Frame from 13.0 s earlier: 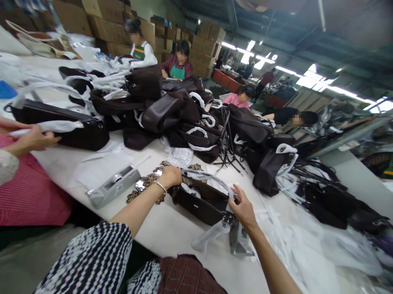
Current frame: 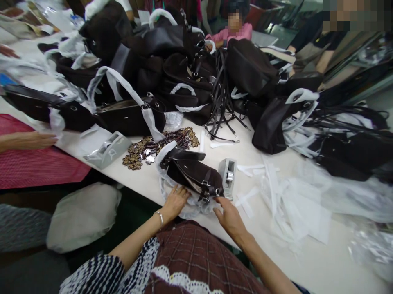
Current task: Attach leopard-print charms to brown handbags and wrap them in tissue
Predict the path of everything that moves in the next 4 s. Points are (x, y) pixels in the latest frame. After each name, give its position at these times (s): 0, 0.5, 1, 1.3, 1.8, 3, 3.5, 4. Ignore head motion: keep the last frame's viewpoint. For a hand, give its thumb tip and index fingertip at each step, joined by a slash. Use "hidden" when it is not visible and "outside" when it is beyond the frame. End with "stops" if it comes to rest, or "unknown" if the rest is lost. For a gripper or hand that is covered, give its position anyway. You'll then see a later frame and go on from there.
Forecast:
brown handbag with tissue-wrapped handles: (193, 176) (201, 179) (199, 179) (197, 177) (186, 175) (188, 168) (189, 166) (186, 169)
left hand: (186, 200)/(191, 196) (185, 176)/(185, 173) (197, 160)/(198, 158) (190, 181)/(195, 176) (195, 161)/(196, 162) (219, 154)/(222, 157) (216, 143)/(218, 141) (208, 148)/(210, 132)
right hand: (217, 209)/(214, 201) (211, 214)/(219, 201) (213, 206)/(218, 201) (203, 206)/(207, 202) (250, 204)/(252, 190) (245, 142)/(244, 144) (216, 132)/(214, 133) unknown

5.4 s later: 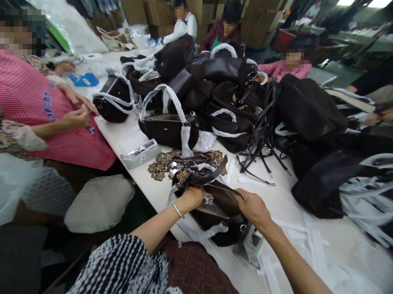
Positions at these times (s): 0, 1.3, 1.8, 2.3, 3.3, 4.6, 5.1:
brown handbag with tissue-wrapped handles: (214, 208) (208, 214) (207, 211) (210, 214) (225, 197) hidden (245, 203)
left hand: (209, 197)/(208, 196) (175, 168)/(182, 166) (176, 172)/(186, 171) (189, 202)/(192, 192) (216, 233)/(219, 224) (253, 234)/(263, 231) (217, 183)/(224, 178)
right hand: (236, 193)/(233, 195) (168, 235)/(161, 220) (196, 245)/(196, 252) (220, 238)/(220, 243) unknown

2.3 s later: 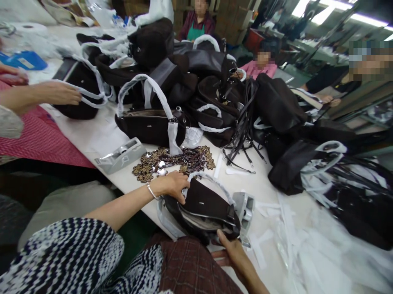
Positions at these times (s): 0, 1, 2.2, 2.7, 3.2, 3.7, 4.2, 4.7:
brown handbag with tissue-wrapped handles: (206, 208) (219, 189) hidden (237, 192) (237, 173) (214, 171) stops
leopard-print charm: hidden hidden hidden (255, 184) (256, 167) (247, 181) (239, 192) (233, 201)
left hand: (184, 200)/(186, 190) (213, 225)/(215, 217) (249, 221)/(257, 216) (208, 178)/(214, 172) (198, 161)/(207, 157) (184, 178)/(188, 175) (214, 194)/(218, 187) (234, 198)/(229, 196)

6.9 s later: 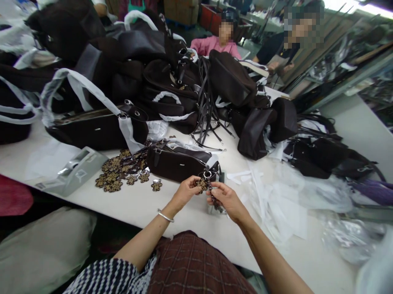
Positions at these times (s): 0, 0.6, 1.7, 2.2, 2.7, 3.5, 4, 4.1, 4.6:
leopard-print charm: (203, 185) (203, 187) (201, 185) (199, 186) (196, 187) (195, 193) (192, 194) stops
white tissue sheet: (294, 219) (294, 219) (294, 219) (294, 219) (337, 209) (203, 236) (196, 223) (200, 226) (195, 215)
left hand: (203, 188)/(202, 182) (204, 188)/(205, 185) (206, 186)/(200, 182) (205, 189)/(200, 184) (204, 191)/(200, 184) (200, 192)/(198, 190) (196, 192)/(190, 179) (195, 193)/(189, 179) (197, 199)/(188, 178)
right hand: (212, 189)/(210, 185) (201, 192)/(207, 192) (287, 212)/(285, 213) unknown

